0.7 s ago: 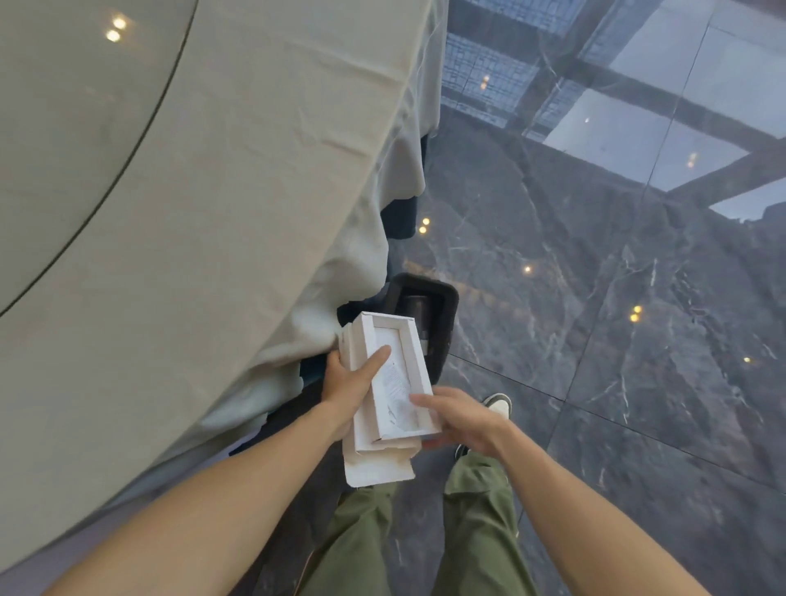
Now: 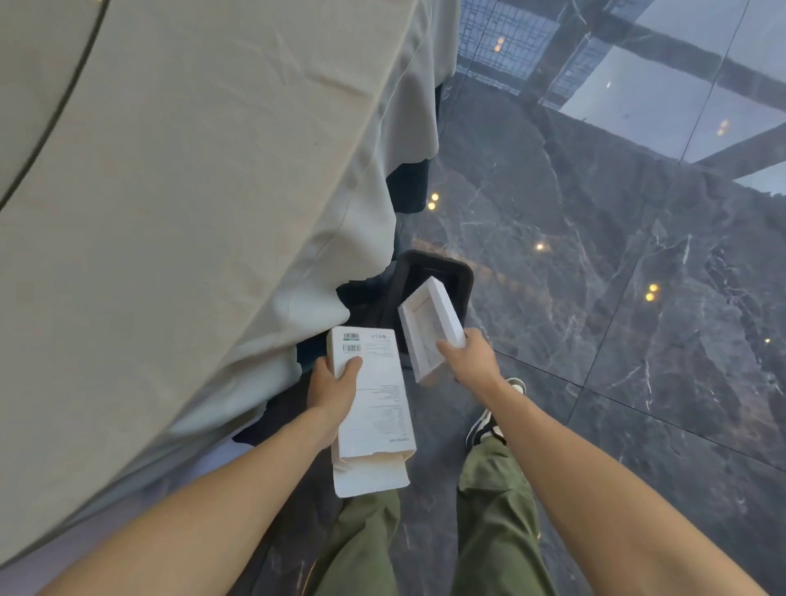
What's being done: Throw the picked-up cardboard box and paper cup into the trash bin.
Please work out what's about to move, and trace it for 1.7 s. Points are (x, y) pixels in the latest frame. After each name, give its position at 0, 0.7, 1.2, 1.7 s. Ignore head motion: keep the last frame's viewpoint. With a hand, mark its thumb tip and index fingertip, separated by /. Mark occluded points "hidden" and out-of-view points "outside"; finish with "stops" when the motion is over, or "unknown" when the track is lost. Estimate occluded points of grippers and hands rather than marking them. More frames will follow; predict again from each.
white cardboard inner tray: (430, 328) (435, 296) stops
white printed cardboard box: (370, 402) (424, 354) (413, 329) (409, 321)
left hand: (354, 360)/(341, 363) (394, 355)/(378, 354) (378, 364)/(376, 366) (377, 365)/(374, 366)
right hand: (442, 342)/(455, 340) (439, 360)/(447, 356) (419, 350)/(435, 343) (434, 345)/(427, 330)

